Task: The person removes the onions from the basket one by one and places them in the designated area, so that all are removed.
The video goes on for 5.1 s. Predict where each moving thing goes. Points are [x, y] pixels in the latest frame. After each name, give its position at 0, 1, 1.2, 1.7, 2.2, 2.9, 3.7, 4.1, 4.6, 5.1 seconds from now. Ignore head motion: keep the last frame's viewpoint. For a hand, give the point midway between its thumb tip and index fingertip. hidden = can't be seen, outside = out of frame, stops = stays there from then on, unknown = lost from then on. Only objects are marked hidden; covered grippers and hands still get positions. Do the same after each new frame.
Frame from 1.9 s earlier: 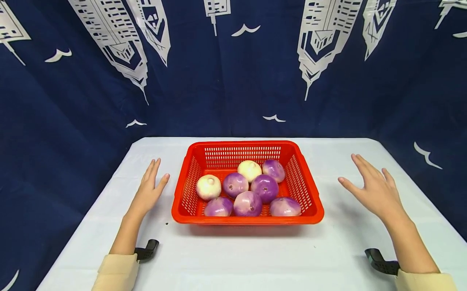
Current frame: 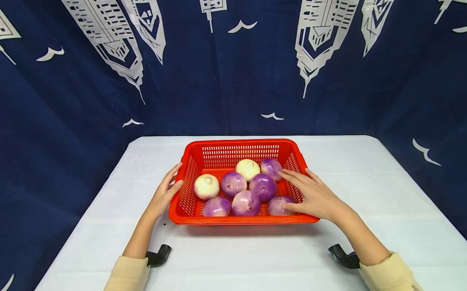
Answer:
pale purple onion: [282, 207] [282, 207] [280, 207] [278, 205] [283, 195] [295, 178] [316, 163] [325, 162] [328, 169] [325, 174]
right hand: [286, 190] [278, 208] [277, 207] [275, 205] [280, 199] [295, 180] [316, 164] [327, 161] [333, 167] [330, 171]

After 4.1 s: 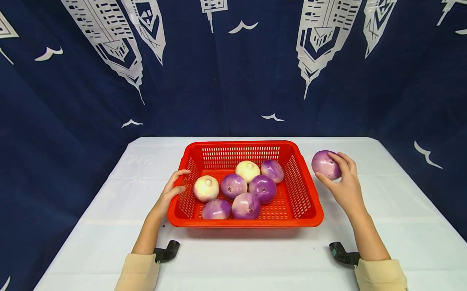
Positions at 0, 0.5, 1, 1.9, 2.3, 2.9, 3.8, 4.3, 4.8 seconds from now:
pale purple onion: [327, 165] [329, 172] [326, 176] [322, 176] stops
right hand: [328, 164] [334, 169] [331, 173] [328, 174] [330, 171] [330, 165] [325, 162] [312, 167] [302, 171]

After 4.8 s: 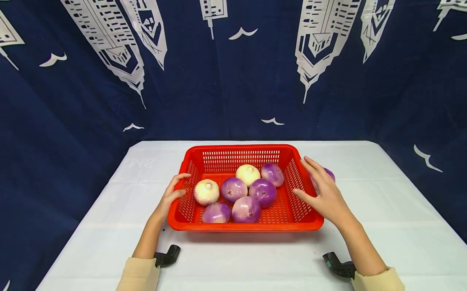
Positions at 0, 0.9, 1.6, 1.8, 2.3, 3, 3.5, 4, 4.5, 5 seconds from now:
purple and white onion: [246, 210] [246, 210] [246, 210] [246, 210] [246, 210] [246, 210] [246, 212] [248, 208] [249, 200] [251, 194]
right hand: [302, 175] [279, 181] [252, 196] [247, 198] [245, 203] [247, 208] [249, 210] [248, 205] [247, 199] [251, 193]

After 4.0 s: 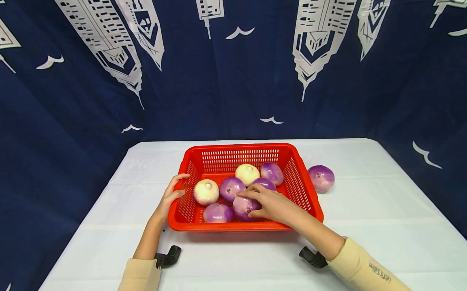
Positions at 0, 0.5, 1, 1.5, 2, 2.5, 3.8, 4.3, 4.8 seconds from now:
purple and white onion: [247, 207] [248, 200] [250, 193] [268, 180] [296, 166] [325, 159] [350, 170] [348, 178] [347, 180]
right hand: [247, 205] [247, 198] [251, 192] [272, 181] [302, 167] [330, 158] [355, 167] [354, 173] [353, 174]

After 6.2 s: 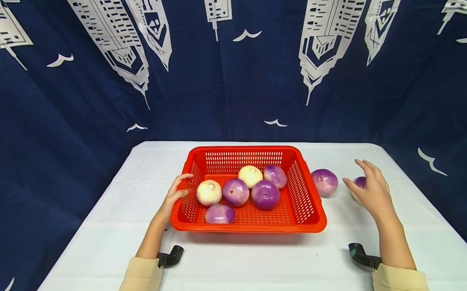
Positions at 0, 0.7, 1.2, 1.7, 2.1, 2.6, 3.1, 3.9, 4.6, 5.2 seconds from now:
dark purple onion: [266, 195] [266, 195] [266, 195] [266, 195] [266, 195] [266, 195] [264, 196] [269, 190] [270, 181] [288, 177]
right hand: [357, 169] [337, 164] [309, 173] [282, 179] [271, 186] [269, 190] [266, 195] [270, 189] [273, 180] [291, 177]

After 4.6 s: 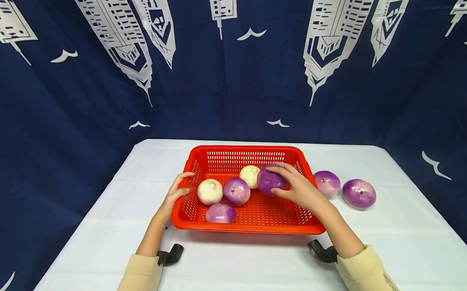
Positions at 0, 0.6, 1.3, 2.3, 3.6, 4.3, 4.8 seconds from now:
dark purple onion: [272, 181] [290, 177] [326, 169] [384, 170] [386, 193] stops
right hand: [275, 181] [293, 178] [331, 167] [395, 167] [398, 187] [404, 173] [388, 162]

